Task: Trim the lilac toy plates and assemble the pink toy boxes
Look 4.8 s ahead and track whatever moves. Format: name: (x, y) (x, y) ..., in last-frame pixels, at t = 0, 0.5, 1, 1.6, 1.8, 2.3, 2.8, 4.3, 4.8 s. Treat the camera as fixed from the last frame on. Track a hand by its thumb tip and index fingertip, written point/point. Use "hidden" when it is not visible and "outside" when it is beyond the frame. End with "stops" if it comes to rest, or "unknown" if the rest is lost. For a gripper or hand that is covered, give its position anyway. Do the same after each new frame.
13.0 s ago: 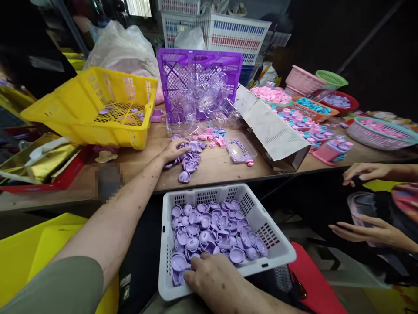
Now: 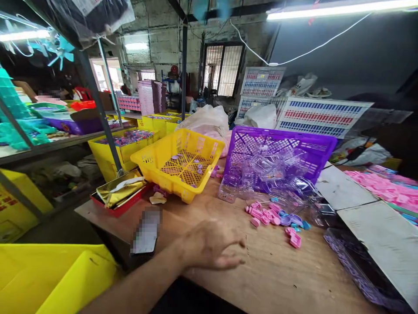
pink toy box with lilac top: hidden hidden outside (296, 296) (266, 274) (225, 253) (210, 238) (223, 250) (226, 251)
clear plastic lid: hidden hidden hidden (229, 194) (229, 194) (215, 190) (229, 227) (224, 245) (226, 245)
left hand: (245, 265)/(244, 250) outside/(169, 312) unknown

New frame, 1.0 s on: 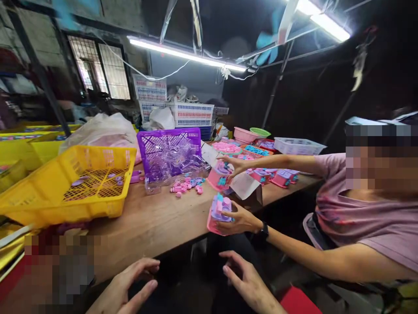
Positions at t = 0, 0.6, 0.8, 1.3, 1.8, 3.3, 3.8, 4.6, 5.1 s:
pink toy box with lilac top: (220, 215) (200, 210) (185, 212) (161, 221) (135, 213) (153, 224) (154, 224) (156, 224) (148, 224)
clear plastic lid: hidden (153, 185) (153, 185) (141, 189) (151, 202) (151, 220) stops
right hand: (223, 266)/(219, 260) (212, 231)/(216, 223) (203, 219)/(204, 217) (137, 179)/(143, 182) (153, 186)/(153, 189) (148, 215)/(143, 210) (148, 215)/(144, 214) (153, 217)/(148, 213) (144, 212)/(140, 202)

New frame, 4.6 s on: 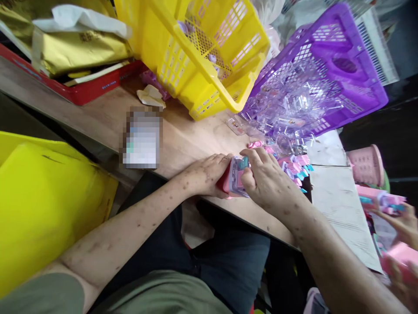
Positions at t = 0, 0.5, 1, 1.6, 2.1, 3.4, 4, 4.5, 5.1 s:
pink toy box with lilac top: (234, 177) (237, 178) (232, 175) (211, 146) stops
pink toy box with lilac top: (294, 174) (294, 174) (294, 174) (277, 200) (250, 183) (249, 184) stops
clear plastic lid: (240, 175) (244, 177) (239, 173) (218, 139) stops
clear plastic lid: (236, 126) (236, 126) (236, 126) (236, 126) hidden (283, 173) (255, 179) (253, 180) (253, 181)
right hand: (244, 171)/(237, 157) (252, 164)/(251, 140) (270, 170)/(268, 154) (265, 205)/(273, 193) unknown

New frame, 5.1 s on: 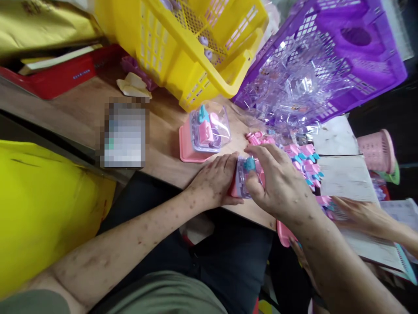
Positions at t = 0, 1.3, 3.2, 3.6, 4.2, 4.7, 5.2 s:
pink toy box with lilac top: (246, 178) (239, 164) (225, 149) stops
pink toy box with lilac top: (290, 203) (290, 203) (252, 199) (252, 192) (258, 194) stops
clear plastic lid: (252, 176) (246, 161) (232, 143) stops
clear plastic lid: hidden hidden (349, 168) (299, 177) (276, 192) stops
left hand: (240, 201)/(243, 154) (229, 182)/(226, 146) (254, 224)/(263, 173) (255, 220)/(264, 168) (255, 218)/(265, 170) (260, 218)/(265, 171) (259, 220)/(265, 171)
right hand: (251, 173)/(243, 153) (259, 152)/(251, 144) (344, 163)/(360, 150) (280, 184)/(304, 153) (271, 187)/(270, 162) (270, 188)/(266, 165) (269, 192)/(264, 173)

